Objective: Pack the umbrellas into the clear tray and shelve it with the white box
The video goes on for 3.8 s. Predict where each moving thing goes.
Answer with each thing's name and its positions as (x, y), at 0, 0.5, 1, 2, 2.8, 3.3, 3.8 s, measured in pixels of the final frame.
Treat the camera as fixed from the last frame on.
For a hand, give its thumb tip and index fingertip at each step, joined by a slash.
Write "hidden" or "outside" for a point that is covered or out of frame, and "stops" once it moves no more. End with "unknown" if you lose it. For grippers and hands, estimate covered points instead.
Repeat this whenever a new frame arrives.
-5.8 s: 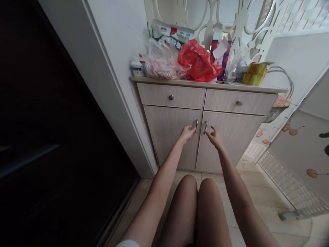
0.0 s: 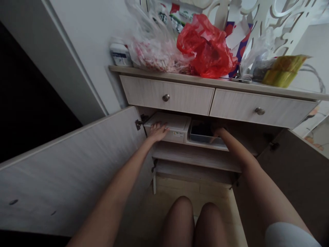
left cabinet door: (82, 182) (82, 182) (82, 182) (82, 182) (92, 186) (152, 173) (169, 154)
right cabinet door: (288, 185) (288, 185) (288, 185) (288, 185) (304, 214) (254, 176) (239, 163)
navy folded umbrella: hidden hidden (237, 136) (246, 143) (246, 143) (246, 143) hidden
left hand: (167, 128)/(166, 123) (167, 128)/(166, 123) (167, 127)/(166, 123) (169, 127)/(167, 119) (4, 228)/(41, 205) (147, 195)/(149, 186) (194, 153)/(195, 152)

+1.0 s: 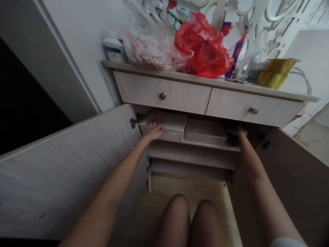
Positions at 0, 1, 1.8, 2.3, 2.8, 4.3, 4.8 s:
left cabinet door: (77, 180) (77, 180) (84, 188) (148, 173) (165, 154) (164, 148) (162, 157)
right cabinet door: (288, 184) (288, 184) (293, 207) (248, 174) (234, 162) (235, 157) (243, 168)
navy folded umbrella: (232, 136) (242, 142) stops
left hand: (164, 127)/(162, 123) (166, 126)/(163, 118) outside/(28, 209) (144, 195)/(145, 186) (191, 153)/(192, 152) (197, 141)/(193, 142) (176, 126)/(187, 149)
right hand: (225, 128)/(237, 125) (215, 140)/(216, 132) outside (254, 206)/(244, 194) (210, 154)/(208, 153) (206, 139)/(209, 142) (247, 133)/(235, 150)

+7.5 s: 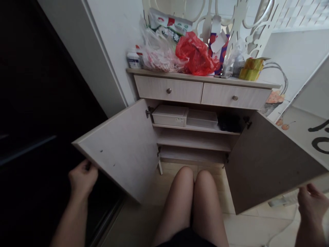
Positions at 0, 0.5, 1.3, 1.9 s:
left cabinet door: (122, 150) (115, 143) stops
right cabinet door: (255, 155) (271, 159) stops
clear plastic tray: (202, 119) (202, 119) (207, 119) (198, 166)
left hand: (98, 159)/(97, 159) (182, 122)/(182, 121) (194, 122)/(195, 124) (178, 175)/(180, 177)

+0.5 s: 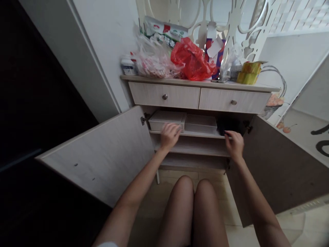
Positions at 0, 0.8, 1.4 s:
clear plastic tray: (200, 124) (206, 125) (198, 177)
left hand: (179, 130)/(179, 129) (192, 129)/(193, 131) (175, 189)/(178, 190)
right hand: (227, 137)/(225, 134) (224, 133)/(223, 134) (223, 191)/(220, 194)

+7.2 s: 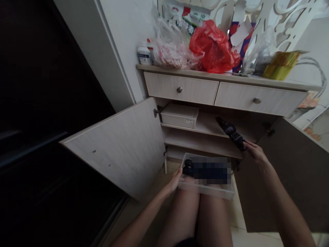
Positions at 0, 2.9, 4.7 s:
clear plastic tray: (207, 176) (232, 164) hidden
white box: (180, 115) (181, 137) (208, 124)
black patterned folded umbrella: (231, 133) (231, 168) hidden
left hand: (182, 167)/(184, 164) (157, 131)/(162, 135) (189, 116)/(192, 122)
right hand: (242, 143)/(242, 142) (255, 169)/(252, 170) (231, 115)/(223, 116)

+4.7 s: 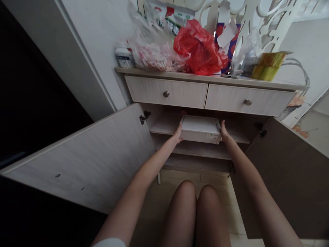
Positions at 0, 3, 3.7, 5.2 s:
left cabinet door: (93, 161) (128, 166) (171, 143) (170, 139)
right cabinet door: (285, 177) hidden (234, 150) hidden
white box: (200, 129) (200, 121) hidden hidden
left hand: (180, 121)/(184, 127) (104, 188)/(108, 184) (192, 145)/(194, 145) (195, 134)/(195, 131)

